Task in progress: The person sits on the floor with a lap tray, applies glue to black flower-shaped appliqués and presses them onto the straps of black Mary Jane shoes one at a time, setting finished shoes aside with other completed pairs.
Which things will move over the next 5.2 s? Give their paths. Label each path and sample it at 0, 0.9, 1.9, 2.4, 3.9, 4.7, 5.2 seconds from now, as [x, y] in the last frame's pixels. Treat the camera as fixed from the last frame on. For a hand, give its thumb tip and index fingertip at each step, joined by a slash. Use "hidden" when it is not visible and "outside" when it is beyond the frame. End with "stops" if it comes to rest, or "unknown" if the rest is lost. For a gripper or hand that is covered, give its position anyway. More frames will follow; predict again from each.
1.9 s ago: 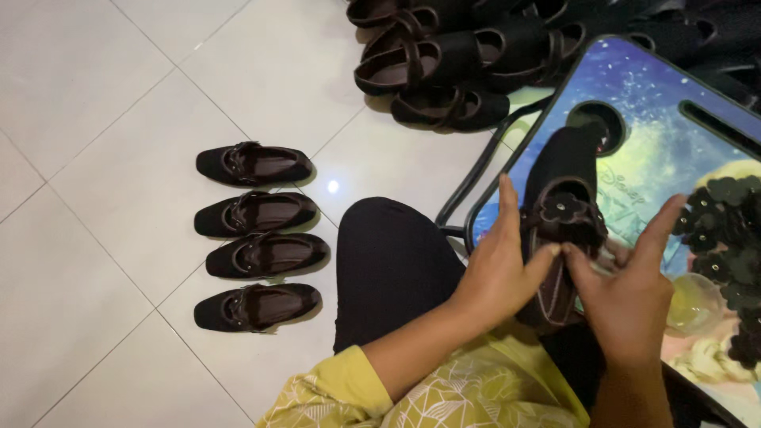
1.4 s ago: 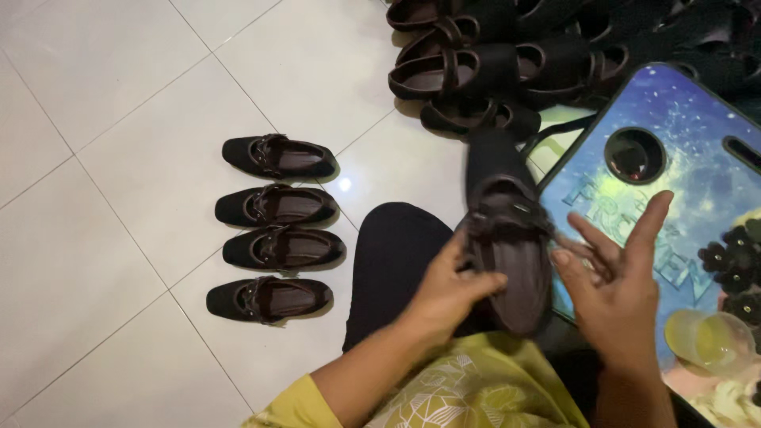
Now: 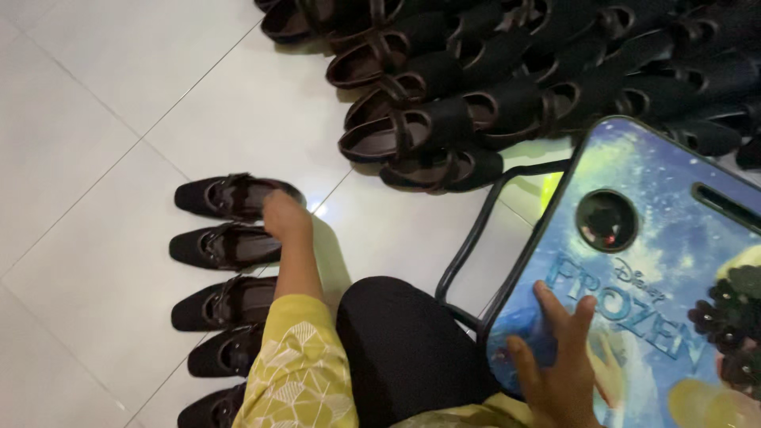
black Mary Jane shoe: [404, 131] [518, 137] [621, 294] stops
black flower appliqué: hidden hidden outside [651, 422] outside outside outside
left hand: [284, 185]/[268, 178] [514, 181]/[506, 142] [662, 411]/[693, 391] [633, 424]/[634, 410] outside/[646, 393] outside/[611, 354] [621, 424]/[609, 350]
right hand: [515, 338]/[585, 290] [525, 374]/[627, 351] outside outside outside outside outside

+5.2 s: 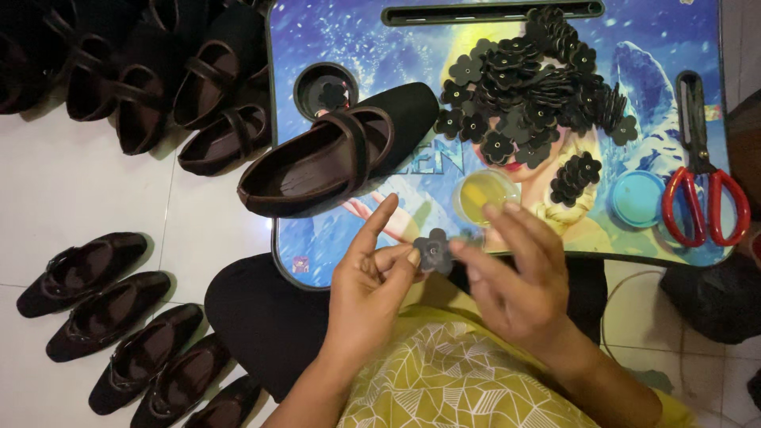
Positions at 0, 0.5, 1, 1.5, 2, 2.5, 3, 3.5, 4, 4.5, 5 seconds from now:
black Mary Jane shoe: [340, 152] [340, 152] [343, 191] [336, 197] [334, 198] [339, 200] [334, 195] [342, 193] [348, 198] [354, 203] [274, 171]
black flower appliqué: [434, 251] [422, 250] [387, 238] [354, 244] [346, 245] [347, 239] [339, 235] [356, 206] [375, 212] [335, 202] [296, 192]
left hand: [412, 256]/[391, 201] [391, 242]/[377, 206] [349, 225]/[333, 211] [294, 233]/[332, 230] [299, 236]/[335, 232] [353, 250]/[344, 242] [348, 242]/[333, 243] [358, 210]/[344, 216] [372, 206]/[354, 223] [386, 231]/[360, 236] [308, 199]/[288, 190]
right hand: [477, 263]/[459, 243] [448, 249]/[470, 186] [410, 241]/[418, 154] [376, 241]/[375, 144] [372, 241]/[371, 147] [371, 241]/[370, 149] [363, 242]/[362, 154] [384, 231]/[400, 142] [397, 233]/[415, 148] [475, 263]/[537, 189] [585, 190]/[674, 144]

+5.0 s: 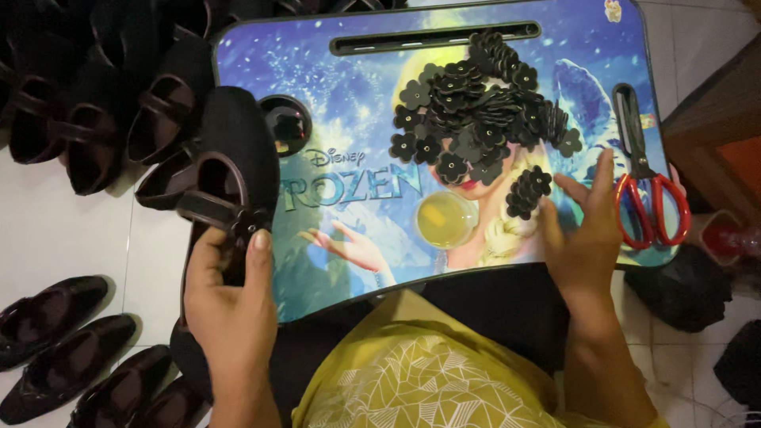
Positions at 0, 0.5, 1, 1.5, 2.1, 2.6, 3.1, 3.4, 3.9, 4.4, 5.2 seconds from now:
black Mary Jane shoe: [226, 208] [266, 202] stops
black flower appliqué: [251, 227] [305, 196] stops
black flower appliqué: [537, 182] [540, 185] [515, 212] [441, 249] [398, 248] [406, 246] [413, 261] [409, 264] [405, 265] [405, 270] [400, 260]
left hand: [263, 234]/[244, 224] [373, 235]/[266, 185] [442, 274]/[434, 234] [433, 267]/[433, 252] [388, 256]/[389, 242] [394, 258]/[390, 229] [394, 274]/[386, 227] [389, 276]/[379, 227] [384, 275]/[373, 226] [376, 279]/[368, 229] [249, 196]/[242, 168]
right hand: [540, 200]/[612, 154] [564, 192]/[625, 136] [544, 209]/[582, 153] [457, 271]/[501, 231] [427, 253]/[440, 226] [452, 276]/[455, 264] [434, 272]/[415, 254] [439, 271]/[420, 261] [442, 273]/[417, 256] [454, 263]/[443, 250] [427, 265]/[455, 202]

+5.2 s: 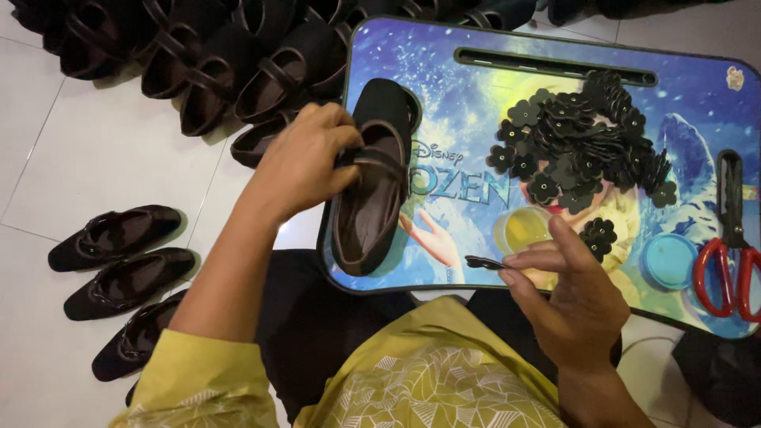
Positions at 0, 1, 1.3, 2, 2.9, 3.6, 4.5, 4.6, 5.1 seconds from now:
black Mary Jane shoe: [371, 176] [387, 201] [391, 224] [390, 222] [391, 230] [402, 248] [385, 223] [385, 206] [384, 212]
black flower appliqué: [407, 181] [372, 175] [365, 205] [364, 205] [368, 206] [378, 219] [365, 199] [362, 182] [367, 181]
black flower appliqué: [484, 262] [456, 263] [413, 265] [403, 243] [405, 251] [420, 277] hidden hidden hidden
left hand: [357, 171]/[359, 145] [403, 230]/[376, 232] [380, 235]/[373, 254] [367, 218]/[371, 259] [404, 261]/[388, 262] [423, 279]/[406, 270] [391, 266]/[377, 257] [394, 244]/[373, 242] [429, 268]/[374, 246]
right hand: [506, 274]/[559, 220] [484, 271]/[518, 200] [437, 257]/[448, 187] [420, 236]/[437, 171] [421, 253]/[434, 187] [476, 286]/[496, 233] [654, 263]/[730, 237] [631, 261]/[703, 229] [607, 257]/[685, 215]

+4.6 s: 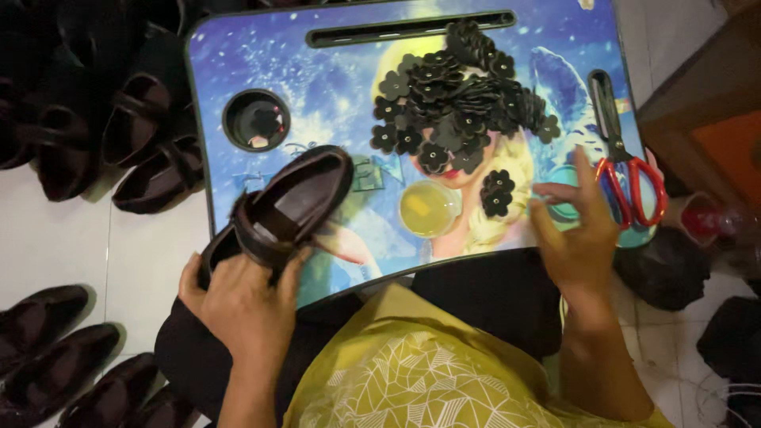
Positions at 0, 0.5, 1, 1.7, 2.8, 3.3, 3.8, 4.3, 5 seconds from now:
black flower appliqué: [495, 202] [501, 198] [386, 271] [372, 274] [390, 279] [389, 282] [384, 281] [377, 284] [352, 300]
left hand: [301, 254]/[277, 260] [336, 272]/[268, 268] [388, 277]/[392, 268] [373, 279]/[375, 263] [373, 290]/[370, 245] [369, 290]/[364, 245] [362, 289]/[361, 246] [358, 289]/[358, 247] [336, 301]/[338, 253]
right hand: [533, 201]/[583, 153] [512, 203]/[564, 143] [414, 289]/[427, 255] [425, 250]/[436, 223] [408, 290]/[385, 277] [412, 299]/[383, 284] [411, 304]/[384, 296] [405, 286]/[380, 275] [377, 288]/[373, 280]

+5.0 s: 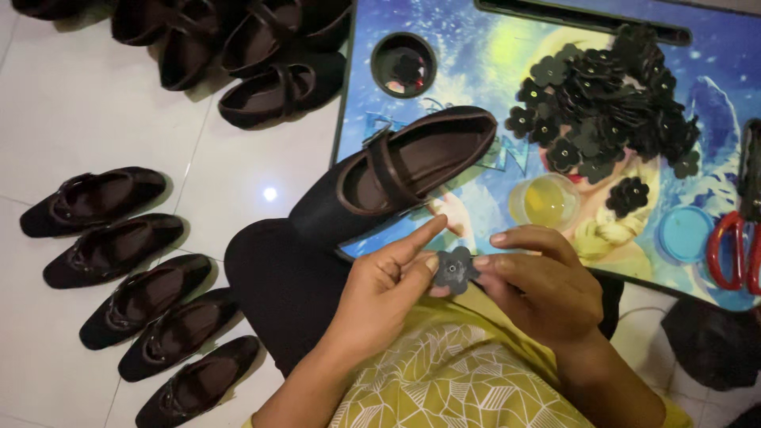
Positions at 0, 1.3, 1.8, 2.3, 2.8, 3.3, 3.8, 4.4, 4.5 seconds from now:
black flower appliqué: [377, 136] [375, 114] [377, 116] [375, 122] [379, 131] [379, 131] [379, 128] [380, 135] [380, 135]
black flower appliqué: [416, 208] [413, 182] [413, 185] [415, 195] [420, 203] [414, 207] hidden hidden hidden
black flower appliqué: [454, 269] [402, 146] [405, 152] [406, 163] [406, 185] [404, 182] [401, 178] [401, 185] [402, 186]
left hand: [434, 265]/[445, 221] [374, 129]/[353, 90] [395, 160]/[350, 90] [396, 170]/[350, 97] [407, 197]/[366, 121] [404, 189]/[379, 127] [403, 182]/[382, 122] [405, 194]/[346, 104] [403, 197]/[354, 108]
right hand: [481, 266]/[492, 256] [425, 134]/[410, 74] [421, 138]/[411, 82] [422, 154]/[410, 94] [425, 181]/[412, 118] [409, 228]/[423, 126] [406, 213]/[415, 120] [406, 222]/[410, 120] [399, 221]/[402, 126]

